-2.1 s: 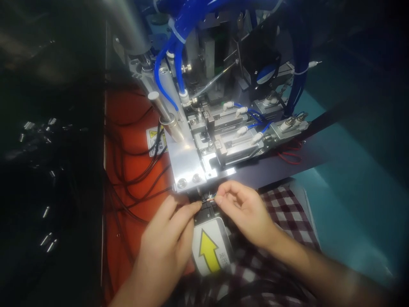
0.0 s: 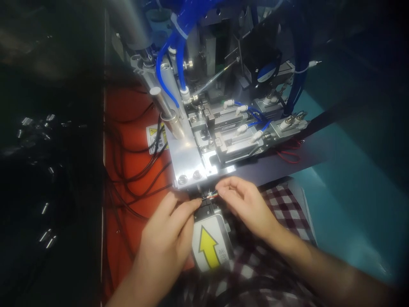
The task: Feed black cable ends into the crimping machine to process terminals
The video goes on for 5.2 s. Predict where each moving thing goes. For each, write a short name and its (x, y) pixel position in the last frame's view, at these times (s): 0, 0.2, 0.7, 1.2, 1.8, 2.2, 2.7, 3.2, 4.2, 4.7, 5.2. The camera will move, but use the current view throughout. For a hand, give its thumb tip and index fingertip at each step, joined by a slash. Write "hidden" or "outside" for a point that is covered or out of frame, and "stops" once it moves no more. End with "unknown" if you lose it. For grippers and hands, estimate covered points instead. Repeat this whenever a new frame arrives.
black cable with stripped end: (204, 199) (203, 199) (204, 198) (204, 199) (204, 199) (204, 198) (204, 198) (197, 202) (191, 204) stops
left hand: (190, 210)/(203, 203) (189, 211)/(202, 204) (188, 211)/(202, 204) (189, 210)/(202, 203) (189, 211)/(201, 204) (189, 211)/(202, 204) (185, 213)/(201, 203) (173, 218)/(193, 208) (165, 219)/(186, 209) stops

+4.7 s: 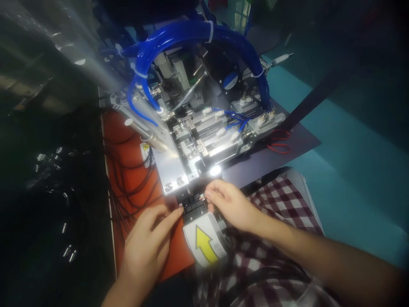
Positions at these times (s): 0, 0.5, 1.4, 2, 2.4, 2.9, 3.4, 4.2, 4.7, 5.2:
black cable with stripped end: (185, 208) (185, 209) (184, 208) (182, 209) (166, 222) (164, 224) (162, 226) (162, 225) (160, 230) (160, 232)
left hand: (165, 222)/(181, 212) (165, 223)/(180, 211) (166, 223)/(181, 211) (161, 225)/(178, 212) (145, 233)/(161, 225) (147, 233)/(164, 224) (145, 235)/(163, 228) (146, 233)/(163, 225) (141, 245)/(160, 231) (138, 251)/(159, 232)
right hand: (205, 192)/(207, 200) (206, 191)/(207, 200) (205, 193)/(209, 201) (204, 194)/(208, 199) (203, 197)/(210, 202) (217, 208)/(204, 205) (216, 209)/(200, 203) (214, 208)/(200, 202) (213, 207)/(205, 206) (253, 239)/(242, 235)

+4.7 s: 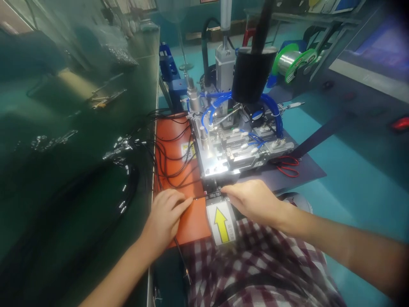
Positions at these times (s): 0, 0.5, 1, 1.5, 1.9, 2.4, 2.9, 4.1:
black cable with stripped end: (196, 199) (196, 200) (196, 190) stops
black cable with stripped end: (178, 249) (178, 249) (178, 249) (178, 249) (178, 249) (178, 249) (184, 242) (216, 228)
left hand: (179, 207)/(192, 201) (177, 210)/(191, 202) (180, 203)/(193, 193) (180, 206)/(192, 193) (182, 203)/(192, 190) (182, 203)/(193, 189) (180, 205)/(189, 194) (219, 238)/(220, 245)
right hand: (233, 194)/(225, 194) (258, 228)/(249, 226) (259, 243)/(252, 245) (258, 252)/(252, 257) (259, 256)/(253, 264) (242, 284)/(233, 287) (187, 280)/(190, 283) (222, 225)/(226, 236)

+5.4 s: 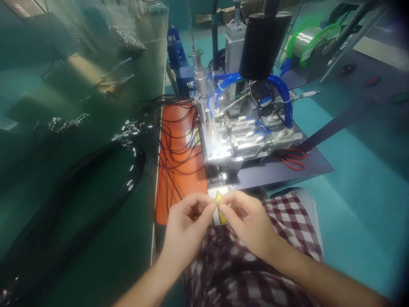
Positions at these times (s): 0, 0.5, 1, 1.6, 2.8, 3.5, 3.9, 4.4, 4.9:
black cable with stripped end: (214, 205) (214, 198) (215, 191) (215, 191) (215, 193) (215, 194) (215, 194) (217, 196) (218, 199)
left hand: (217, 204)/(217, 207) (217, 199)/(216, 200) (218, 192)/(217, 194) (217, 188)/(215, 192) (216, 194)/(216, 196) (218, 195)/(217, 196) (217, 195)/(217, 194) (218, 199)/(218, 199) (220, 201)/(220, 205)
right hand: (223, 205)/(222, 211) (227, 200)/(214, 196) (228, 191)/(222, 189) (219, 189)/(220, 193) (226, 189)/(222, 190) (227, 194)/(220, 191) (226, 195)/(221, 190) (222, 192)/(221, 196) (223, 194)/(223, 201)

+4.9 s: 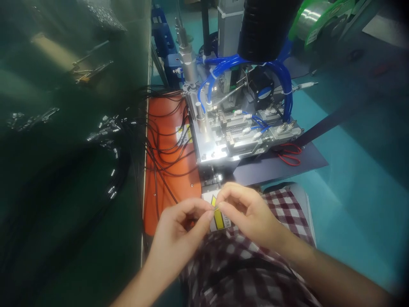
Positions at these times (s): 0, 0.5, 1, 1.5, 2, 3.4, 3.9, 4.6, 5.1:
black cable with stripped end: (213, 209) (211, 207) (213, 209) (210, 206) (210, 206) (215, 208) (220, 219) (210, 201) (213, 187)
left hand: (216, 212)/(216, 216) (215, 210)/(216, 212) (216, 212)/(216, 218) (212, 206)/(212, 213) (212, 207)/(212, 213) (213, 216)/(217, 216) (215, 224)/(223, 224) (214, 205)/(211, 212) (214, 187)/(212, 195)
right hand: (219, 202)/(220, 212) (223, 207)/(225, 217) (221, 202)/(222, 211) (213, 203)/(213, 207) (219, 205)/(219, 204) (227, 206)/(225, 214) (226, 218)/(232, 225) (215, 197)/(215, 203) (216, 188)/(216, 190)

